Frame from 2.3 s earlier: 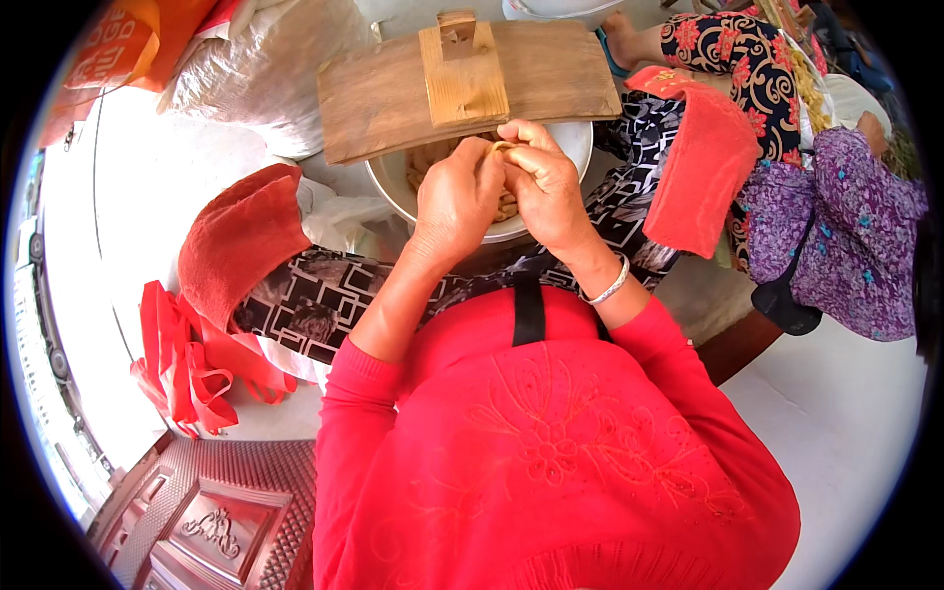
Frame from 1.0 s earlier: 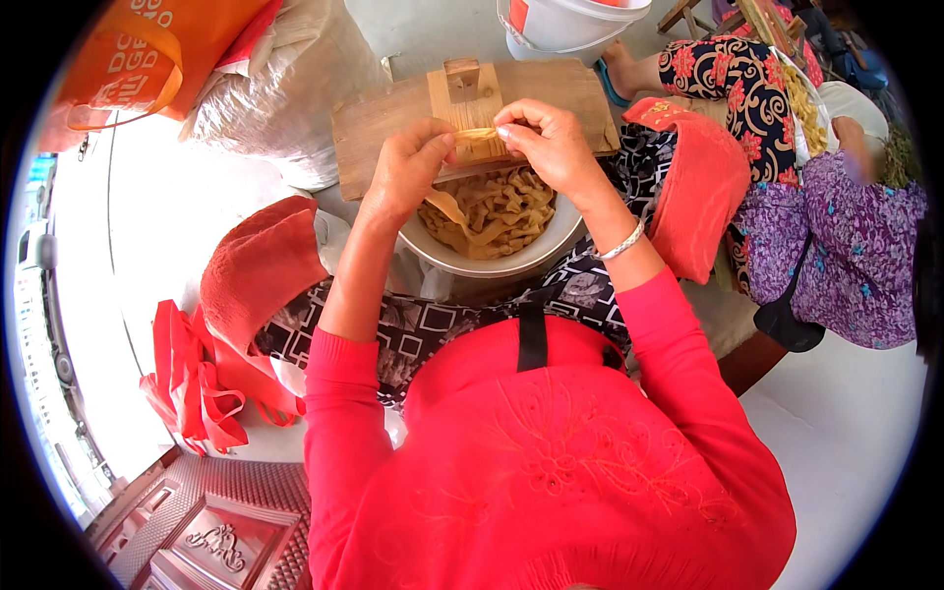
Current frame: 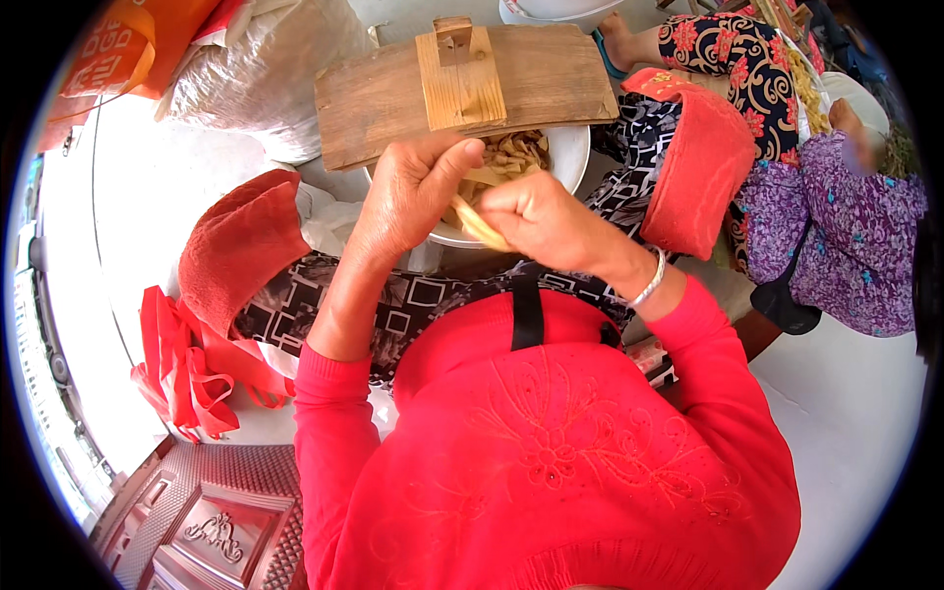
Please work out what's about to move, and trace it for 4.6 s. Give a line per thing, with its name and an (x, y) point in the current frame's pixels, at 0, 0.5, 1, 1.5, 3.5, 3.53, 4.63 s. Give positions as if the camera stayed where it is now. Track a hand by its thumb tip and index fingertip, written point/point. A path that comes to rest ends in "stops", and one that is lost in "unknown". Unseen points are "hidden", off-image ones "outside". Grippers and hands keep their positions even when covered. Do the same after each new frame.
long yellow tofu skin strip: (475, 218) (498, 148) (506, 187) (499, 166) (453, 124) (449, 163) (504, 150)
left hand: (476, 149)/(481, 172) (506, 170)/(511, 168) (489, 200)/(491, 175) (486, 161)/(492, 169) (425, 105)/(421, 104) (420, 108)/(415, 106) (520, 184)/(525, 162)
right hand: (474, 207)/(481, 225) (506, 141)/(492, 127) (499, 181)/(479, 189) (503, 168)/(502, 168) (510, 113)/(505, 104) (511, 115)/(507, 104) (502, 156)/(495, 133)

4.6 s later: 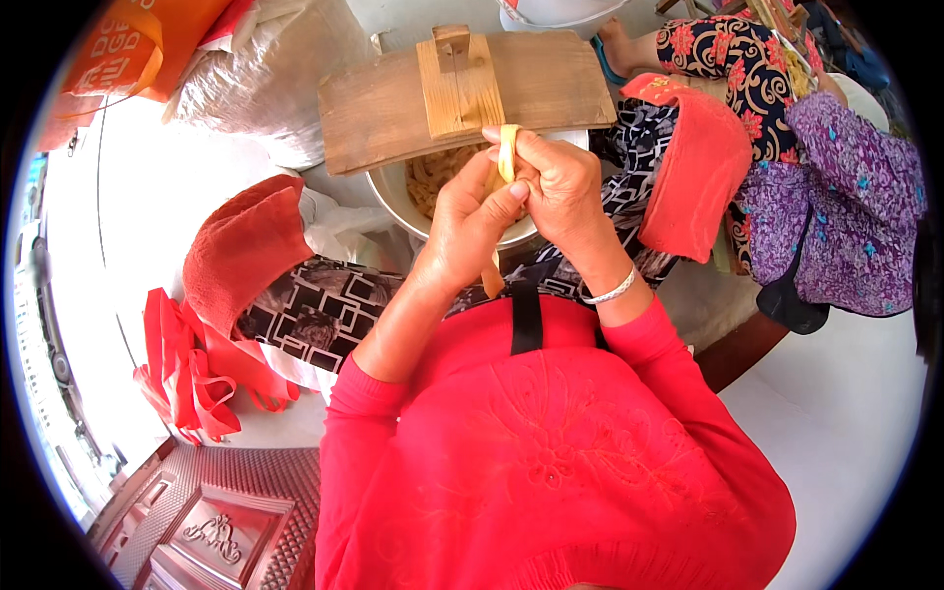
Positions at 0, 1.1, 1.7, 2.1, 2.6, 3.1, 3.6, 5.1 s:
long yellow tofu skin strip: (506, 153) (497, 180) (512, 209) (489, 175) (463, 99) (409, 197) (478, 209) (498, 185)
left hand: (521, 187)/(526, 165) (492, 200)/(504, 212) (488, 231)/(502, 250) (473, 188)/(473, 194) (437, 102)/(444, 106) (414, 123)/(409, 126) (478, 171)/(485, 176) (473, 199)/(485, 216)
right hand: (503, 159)/(497, 137) (509, 167)/(505, 163) (543, 156)/(539, 154) (522, 147)/(519, 160) (514, 84)/(520, 101) (514, 120)/(521, 97) (496, 207)/(523, 220) (513, 160)/(508, 158)

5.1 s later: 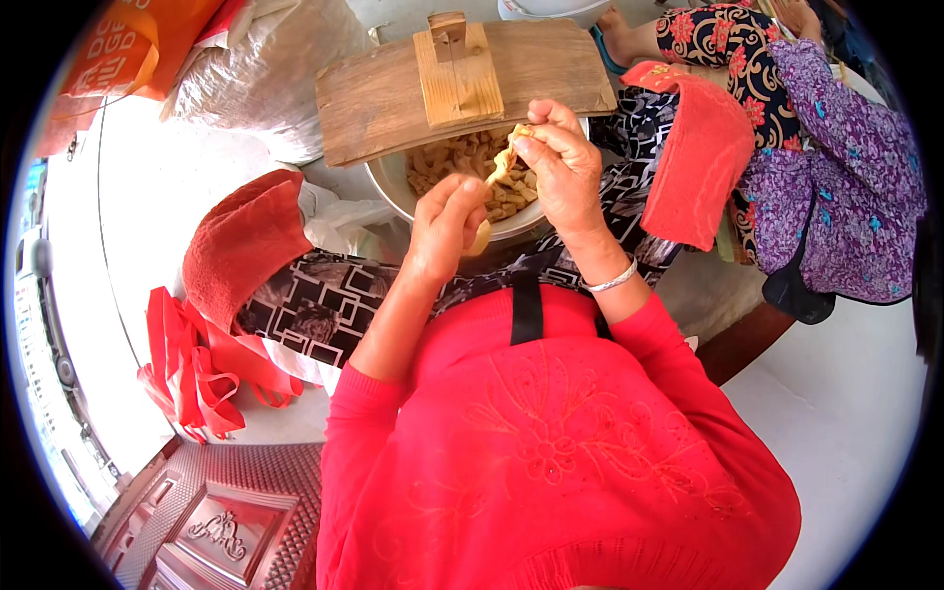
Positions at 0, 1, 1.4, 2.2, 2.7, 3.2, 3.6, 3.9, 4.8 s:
long yellow tofu skin strip: (497, 171) (455, 86) (428, 181) (469, 182) (497, 135) (509, 175) (496, 155) (489, 195) (494, 161)
left hand: (472, 185)/(484, 203) (427, 92)/(438, 93) (412, 95)/(412, 96) (455, 132)/(457, 143) (505, 164)/(517, 148) (496, 185)/(501, 155) (496, 163)/(479, 169) (468, 201)/(476, 213) (483, 171)/(482, 184)
right hand: (511, 146)/(507, 144) (489, 72)/(488, 79) (498, 86)/(491, 84) (495, 164)/(514, 182) (491, 131)/(483, 115) (503, 172)/(483, 178) (500, 168)/(493, 164) (522, 156)/(517, 138) (513, 135)/(494, 133)

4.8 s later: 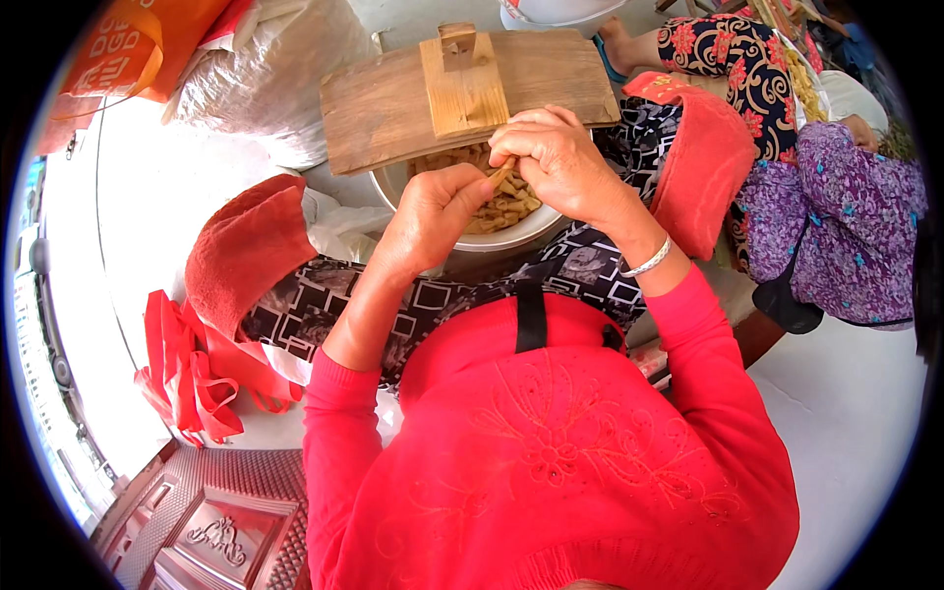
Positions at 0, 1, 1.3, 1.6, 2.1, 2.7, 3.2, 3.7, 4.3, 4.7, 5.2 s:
long yellow tofu skin strip: (500, 174) (465, 104) (434, 127) (488, 149) (501, 138) (502, 170) (497, 174) (498, 192) (498, 188) (500, 195) (449, 191)
left hand: (489, 185)/(487, 196) (439, 98)/(436, 105) (429, 116)/(426, 124) (480, 142)/(489, 155) (476, 151)/(493, 159) (485, 188)/(489, 169) (492, 182)/(481, 175) (471, 202)/(474, 209) (471, 206)/(474, 190) (483, 218)/(474, 218) (438, 182)/(465, 177)
right hand: (518, 149)/(500, 146) (490, 94)/(489, 94) (496, 109)/(495, 102) (474, 116)/(499, 123) (500, 128)/(472, 123) (496, 169)/(501, 184) (494, 187)/(488, 184) (510, 191)/(506, 182) (517, 185)/(511, 166) (521, 185)/(509, 180) (510, 211)/(496, 178)

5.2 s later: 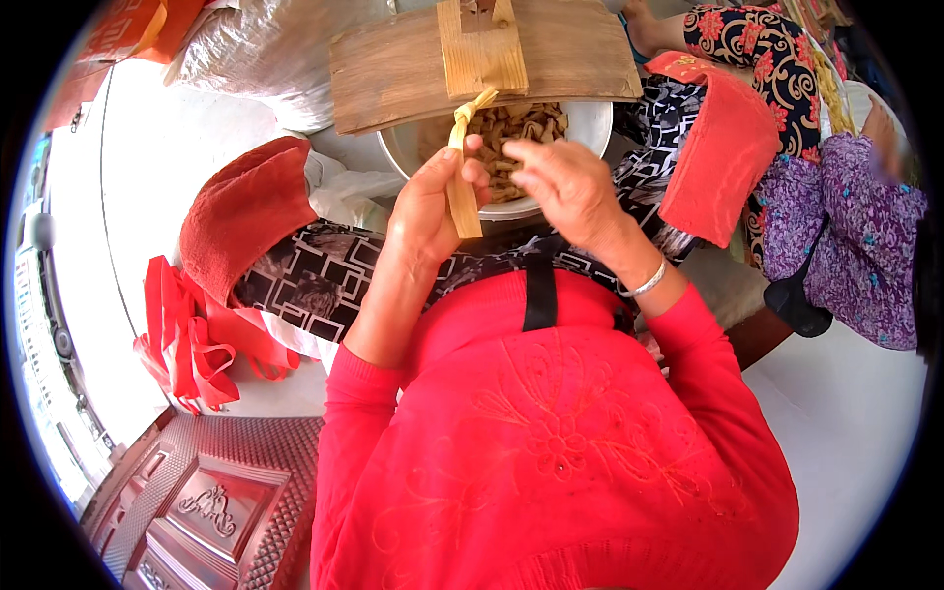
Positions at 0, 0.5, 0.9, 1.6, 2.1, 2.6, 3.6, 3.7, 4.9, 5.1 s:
long yellow tofu skin strip: (460, 155) (458, 122) (448, 125) (488, 141) (501, 149) (502, 160) (515, 156) (516, 155) (512, 187) (513, 195)
left hand: (449, 144)/(478, 141) (441, 146)/(457, 147) (437, 146)/(456, 140) (481, 175)/(480, 170) (485, 155)/(486, 160) (485, 166)/(491, 154) (510, 169)/(504, 159) (510, 171)/(504, 163) (492, 189)/(490, 207) (496, 194)/(492, 214)
right hand: (524, 178)/(511, 143) (456, 215)/(449, 183) (469, 175)/(469, 176) (489, 193)/(485, 174) (515, 140)/(500, 141) (518, 166)/(503, 143) (525, 166)/(517, 140) (525, 166)/(515, 140) (528, 187)/(515, 161) (523, 201)/(528, 193)

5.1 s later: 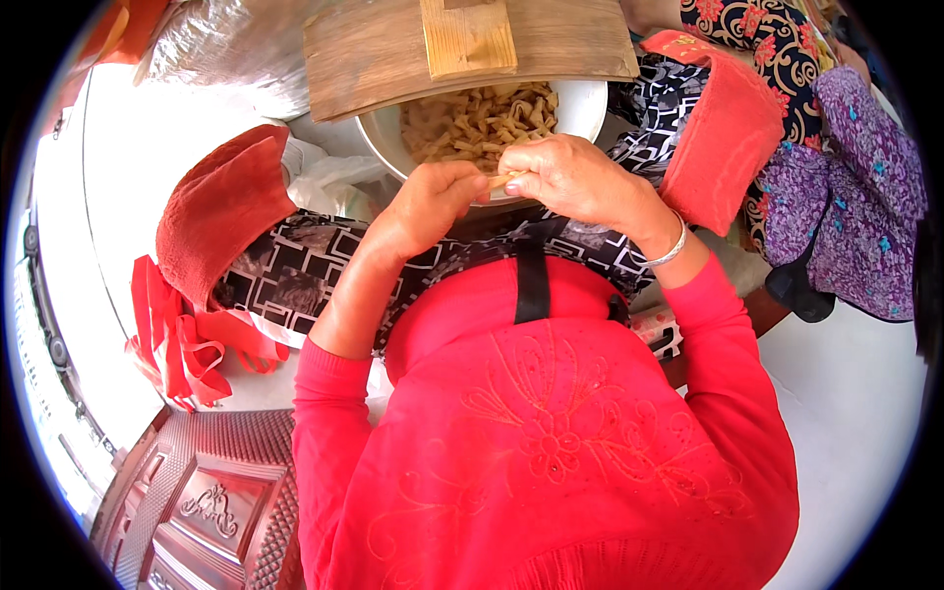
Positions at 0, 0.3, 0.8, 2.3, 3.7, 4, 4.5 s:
long yellow tofu skin strip: (501, 180) (493, 188) (438, 132) (463, 154) (481, 132) (488, 135) (491, 140)
left hand: (484, 179)/(480, 201) (472, 186)/(479, 205) (433, 123)/(453, 129) (457, 165)/(457, 159) (465, 134)/(467, 122) (464, 134)/(461, 119) (489, 151)/(489, 155)
right hand: (513, 186)/(518, 177) (512, 184)/(513, 166) (469, 221)/(431, 206) (473, 171)/(478, 159) (482, 140)/(482, 139) (495, 125)/(473, 118) (505, 144)/(501, 140)

